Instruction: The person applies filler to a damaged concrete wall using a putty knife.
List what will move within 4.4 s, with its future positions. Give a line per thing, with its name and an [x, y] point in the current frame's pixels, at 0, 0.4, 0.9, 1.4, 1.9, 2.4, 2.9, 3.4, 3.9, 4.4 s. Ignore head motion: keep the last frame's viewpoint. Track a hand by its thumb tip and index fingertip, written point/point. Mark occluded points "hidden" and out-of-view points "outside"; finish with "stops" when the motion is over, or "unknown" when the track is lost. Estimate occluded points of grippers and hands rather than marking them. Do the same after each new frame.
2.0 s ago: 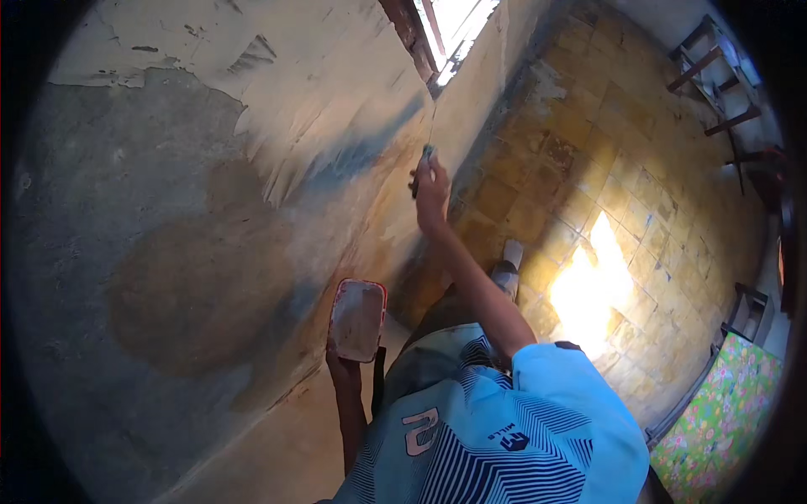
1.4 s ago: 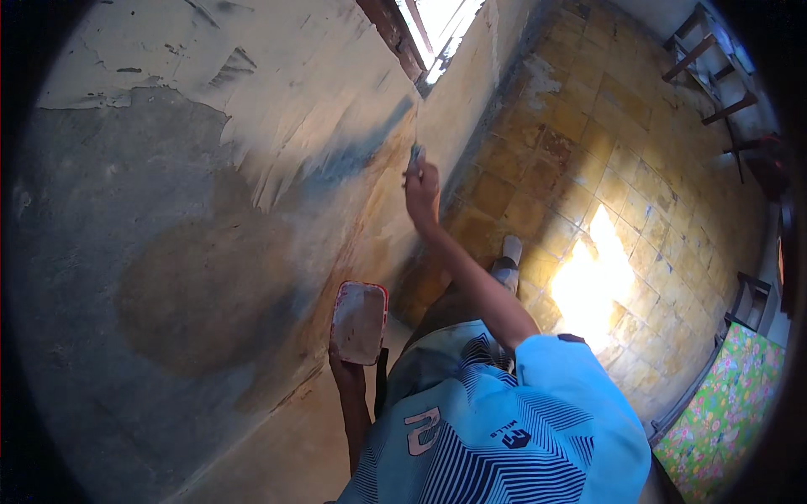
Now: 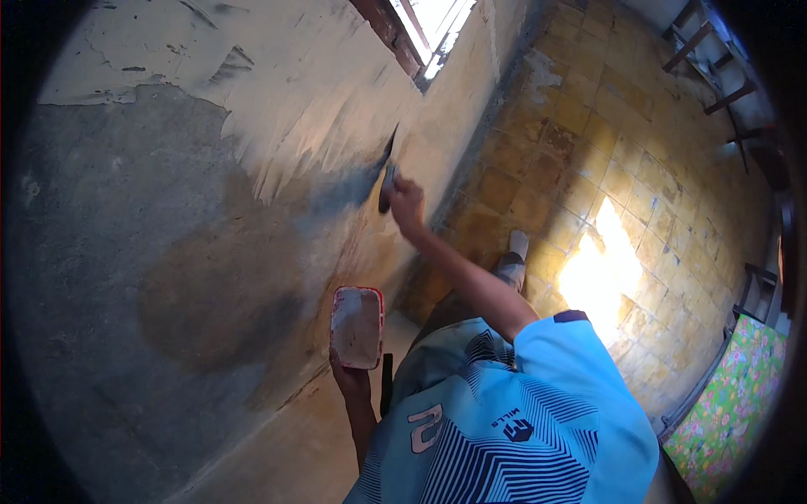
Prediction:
red plastic filler tub: [357, 328] [388, 261] [431, 190] [460, 175] [426, 235] [393, 299] [374, 308] stops
green-handled putty knife: [390, 170] [429, 244] [538, 165] [523, 145] [512, 132] [403, 158] [400, 152] [402, 142] [389, 144] [400, 154]
left hand: [331, 347]/[340, 328] [354, 284]/[358, 273] [403, 213]/[390, 210] [482, 185]/[427, 185] [402, 256]/[399, 255] [371, 325]/[371, 317] [348, 330]/[348, 323] stops
right hand: [388, 187]/[391, 187] [461, 269]/[446, 242] [580, 169]/[558, 160] [498, 202]/[495, 203] [530, 114]/[525, 127] [398, 172]/[399, 166] [394, 166]/[398, 161] [399, 158]/[401, 159] [382, 158]/[387, 156] [394, 169]/[404, 165]

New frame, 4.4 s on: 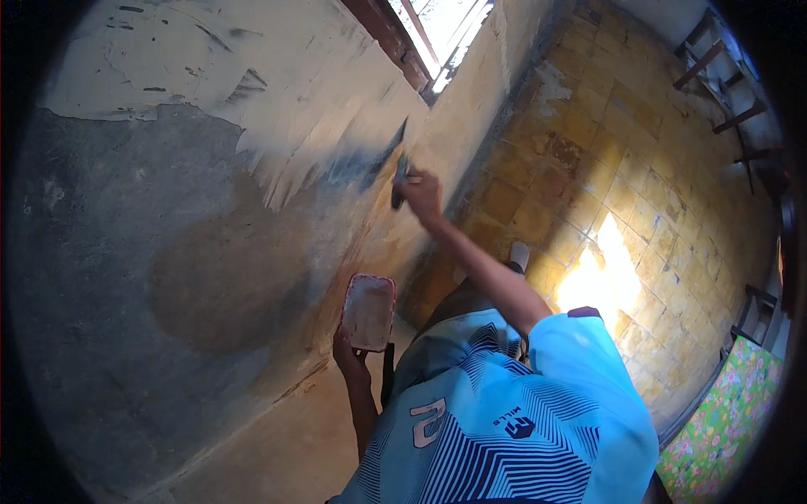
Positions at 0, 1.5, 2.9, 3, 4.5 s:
green-handled putty knife: [402, 166] [430, 130] [430, 104] [429, 102] [415, 70]
right hand: [396, 181]/[406, 177] [435, 148]/[427, 141] [449, 108]/[439, 104] [448, 105]/[436, 106] [424, 71]/[403, 70]

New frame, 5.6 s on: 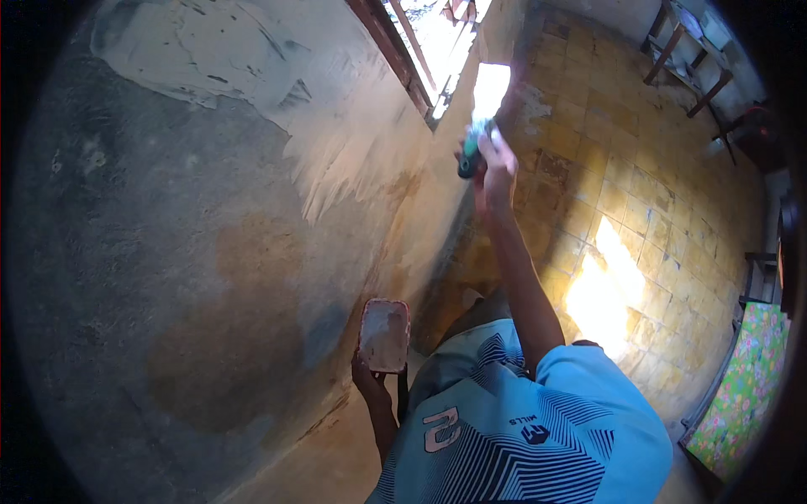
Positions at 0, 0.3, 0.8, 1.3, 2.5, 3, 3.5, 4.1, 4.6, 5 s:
red plastic filler tub: [385, 335] [385, 337] [384, 335] [383, 336] [383, 335] [381, 340] [382, 336] [373, 345] [410, 279] [466, 215]
green-handled putty knife: [480, 123] [443, 175] [400, 184] [416, 181] [470, 145] [407, 196] [422, 184] [399, 223] [496, 211] [515, 219]
left hand: [359, 358]/[360, 347] [359, 358]/[359, 348] [358, 356]/[359, 347] [357, 355]/[358, 345] [355, 355]/[358, 343] [356, 359]/[358, 347] [355, 356]/[358, 345] [346, 371]/[352, 354] [379, 303]/[369, 285] [445, 248]/[420, 225]
right hand: [482, 140]/[473, 130] [437, 187]/[437, 181] [393, 196]/[394, 193] [409, 198]/[410, 196] [482, 156]/[469, 147] [403, 212]/[410, 204] [415, 201]/[419, 199] [395, 243]/[400, 244] [535, 218]/[507, 204] [542, 217]/[524, 207]

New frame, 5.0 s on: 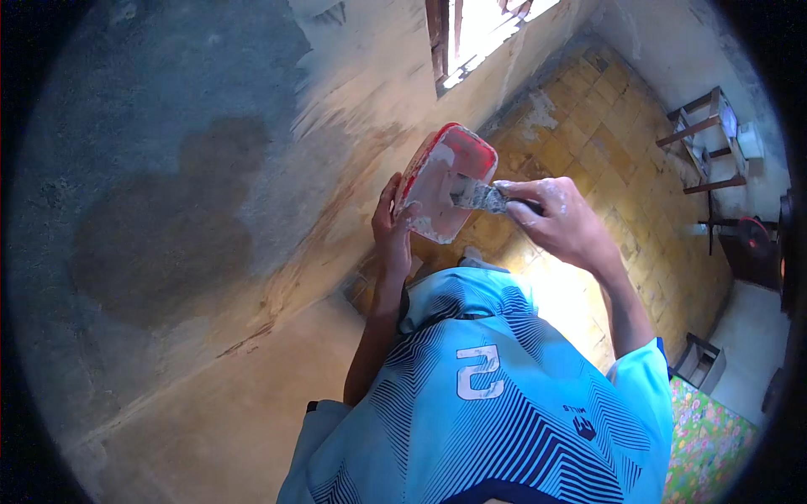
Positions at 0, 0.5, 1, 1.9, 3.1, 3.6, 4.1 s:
red plastic filler tub: [444, 181] [492, 167] [472, 162] [393, 255] [300, 312] stops
green-handled putty knife: [492, 199] [529, 189] [507, 192] [501, 214] [405, 171] [384, 195] [388, 167]
left hand: [413, 204]/[396, 176] [472, 196]/[438, 164] [455, 197]/[424, 168] [366, 282]/[368, 262] [276, 329]/[282, 315] unknown
right hand: [518, 207]/[503, 192] [549, 199]/[540, 187] [528, 204]/[519, 192] [519, 229]/[504, 213] [389, 190]/[400, 181] [377, 212]/[386, 197] [378, 185]/[386, 177]

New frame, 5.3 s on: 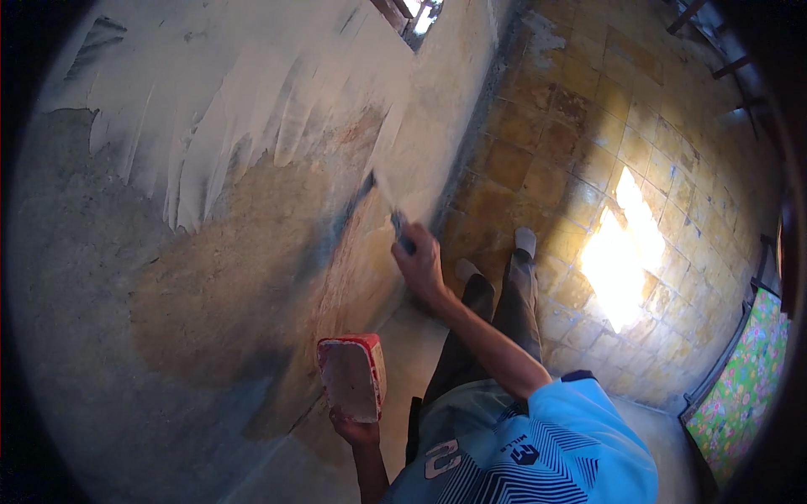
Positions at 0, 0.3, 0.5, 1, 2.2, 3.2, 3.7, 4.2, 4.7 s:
red plastic filler tub: [352, 377] [353, 376] [355, 378] [389, 304] [440, 236] [404, 328] [364, 343] [372, 340] [394, 304]
green-handled putty knife: [396, 217] [412, 151] [395, 186] [420, 311] [506, 259] [413, 145] [348, 206] [371, 183] [442, 295]
left hand: [331, 408]/[335, 386] [333, 408]/[336, 385] [336, 407]/[338, 384] [354, 338]/[362, 324] [432, 250]/[382, 256] [379, 357]/[384, 344] [338, 369]/[343, 355] [341, 365]/[346, 349] [359, 326]/[362, 306]
right hand: [400, 239]/[404, 224] [410, 186]/[415, 173] [395, 218]/[399, 196] [469, 339]/[447, 317] [547, 248]/[508, 244] [412, 169]/[410, 159] [340, 224]/[355, 204] [368, 202]/[372, 191] [476, 316]/[451, 301]

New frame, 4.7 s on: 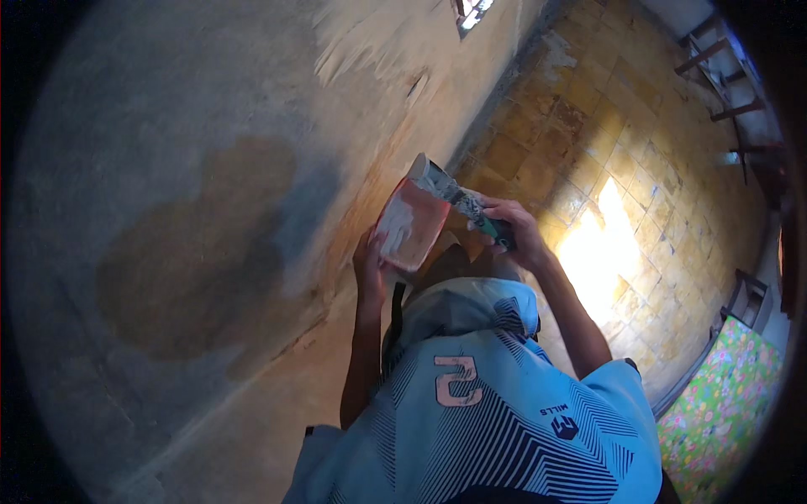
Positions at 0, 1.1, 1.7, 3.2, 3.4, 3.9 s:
red plastic filler tub: [410, 224] [474, 162] [499, 184] [372, 285] stops
green-handled putty knife: [463, 200] [521, 148] [504, 170] [412, 161] [442, 106] [447, 121]
left hand: [379, 236]/[380, 225] [452, 164]/[423, 158] [483, 167]/[442, 171] [342, 300]/[350, 285] stops
right hand: [487, 218]/[467, 208] [561, 150]/[540, 146] [497, 161]/[508, 158] [406, 163]/[405, 165] [439, 118]/[438, 116] [444, 134]/[438, 136]

